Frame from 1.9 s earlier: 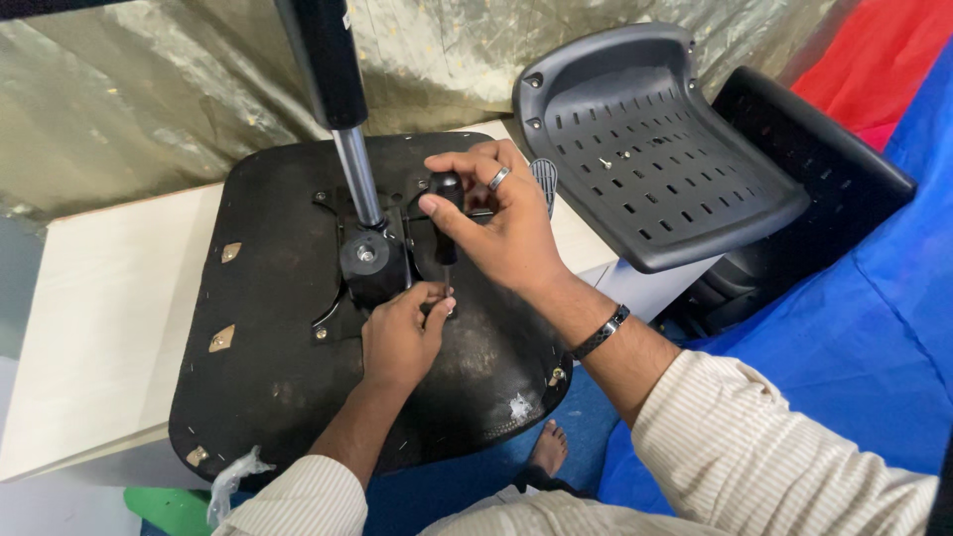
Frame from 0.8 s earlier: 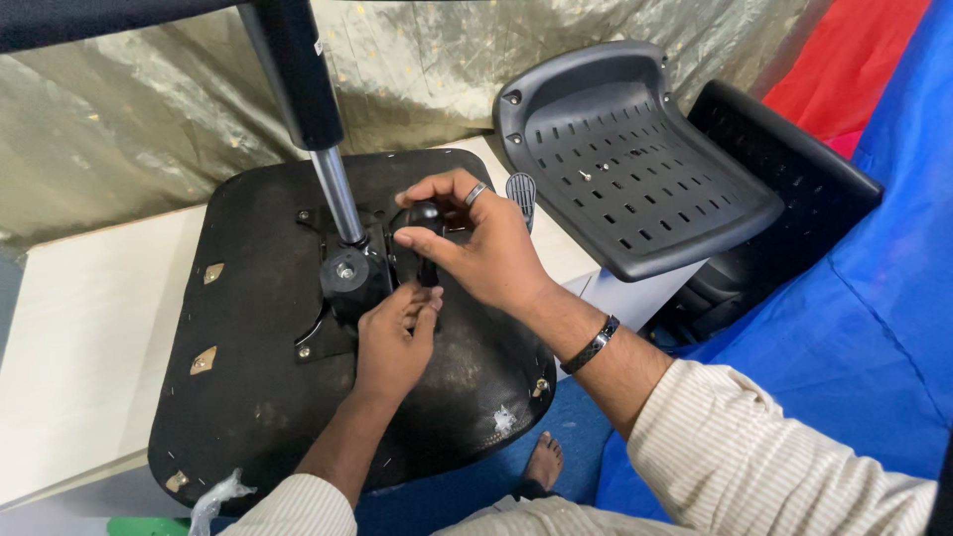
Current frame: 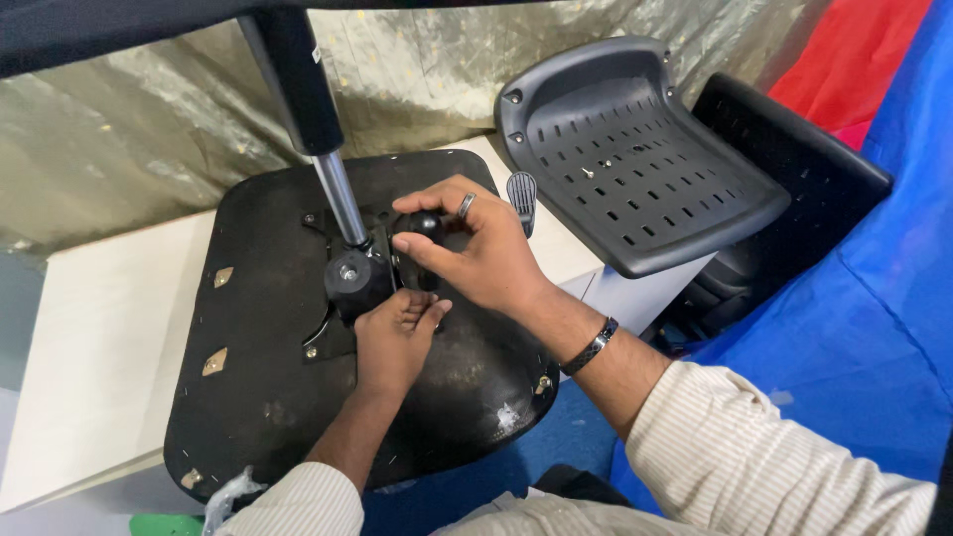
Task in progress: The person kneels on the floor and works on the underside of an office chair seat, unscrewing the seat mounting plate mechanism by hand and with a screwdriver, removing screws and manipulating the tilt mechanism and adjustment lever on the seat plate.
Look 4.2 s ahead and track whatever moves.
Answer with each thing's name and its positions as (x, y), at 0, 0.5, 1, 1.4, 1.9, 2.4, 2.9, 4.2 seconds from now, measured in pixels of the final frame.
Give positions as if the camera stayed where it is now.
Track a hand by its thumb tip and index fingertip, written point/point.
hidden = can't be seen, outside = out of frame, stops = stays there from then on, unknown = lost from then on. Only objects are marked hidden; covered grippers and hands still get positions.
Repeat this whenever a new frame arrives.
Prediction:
black-handled screwdriver: (426, 247) (457, 253) (455, 243) (448, 247) (447, 244) (435, 251) (416, 261) (443, 255)
left hand: (441, 305)/(432, 301) (444, 303)/(431, 294) (432, 302)/(431, 295) (430, 304)/(432, 286) (441, 301)/(435, 292) (451, 299)/(436, 282) (440, 274)/(411, 274) (413, 306)/(412, 294)
right hand: (402, 245)/(398, 207) (421, 251)/(420, 206) (429, 246)/(439, 203) (452, 233)/(436, 184) (418, 230)/(434, 200) (424, 233)/(423, 193) (400, 241)/(382, 208) (422, 209)/(435, 168)

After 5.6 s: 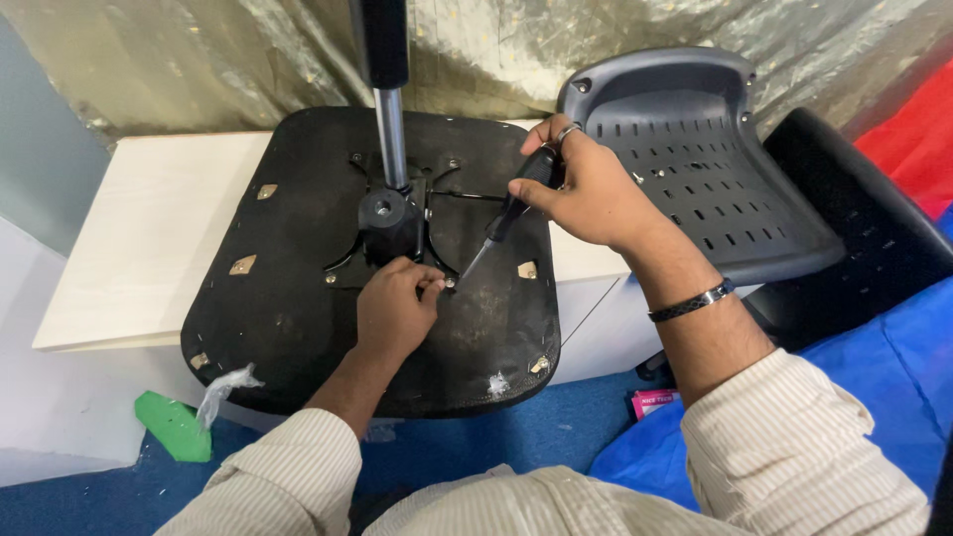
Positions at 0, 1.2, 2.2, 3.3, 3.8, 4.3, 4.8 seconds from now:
black-handled screwdriver: (514, 204) (472, 197) (469, 195) (466, 195) (476, 194) (462, 196) (490, 194)
left hand: (439, 282)/(437, 276) (431, 241)/(371, 194) (430, 242)/(387, 187) stops
right hand: (514, 191)/(532, 152) (466, 141)/(465, 113) (458, 141)/(472, 127) (472, 111)/(470, 121) (494, 98)/(492, 122) (487, 116)/(464, 141) (537, 105)/(495, 140)

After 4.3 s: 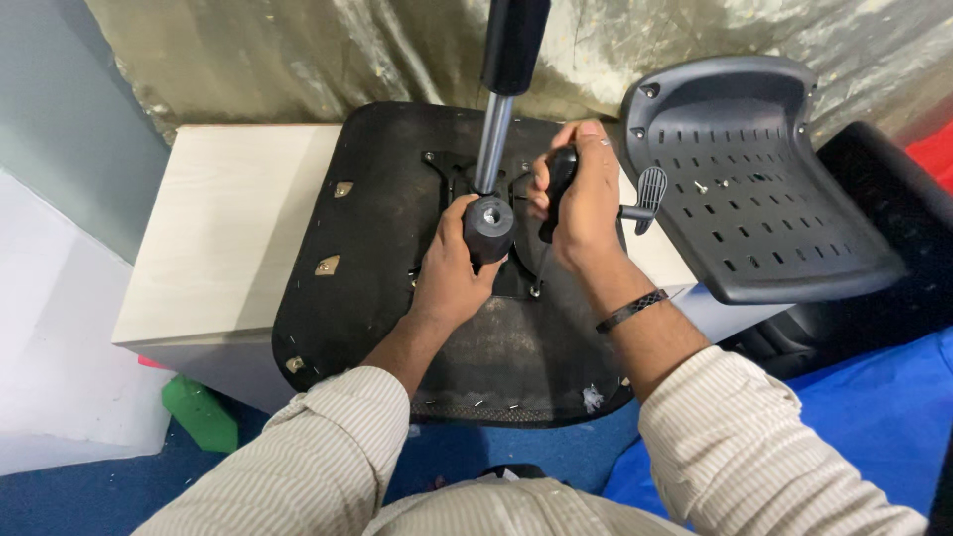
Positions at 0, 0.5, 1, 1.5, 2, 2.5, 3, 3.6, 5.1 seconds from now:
black-handled screwdriver: (554, 205) (576, 203) (602, 212) (592, 209) (583, 202) (577, 200) (587, 210) (583, 208) (597, 206)
right hand: (591, 127)/(561, 150) (638, 116)/(587, 148) (645, 135)/(630, 160) (638, 134)/(609, 149) (630, 127)/(600, 143) (631, 121)/(593, 144) (635, 129)/(620, 151) (626, 136)/(607, 151) (652, 130)/(623, 156)

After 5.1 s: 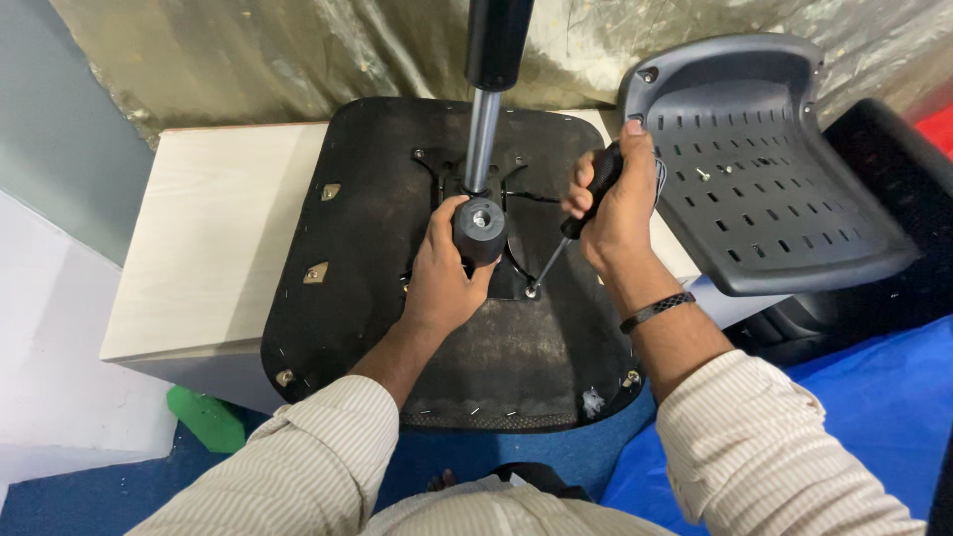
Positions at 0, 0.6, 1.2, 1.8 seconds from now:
right hand: (640, 125)/(611, 153) (615, 119)/(593, 145) (642, 130)/(602, 152) (577, 201)/(580, 196)

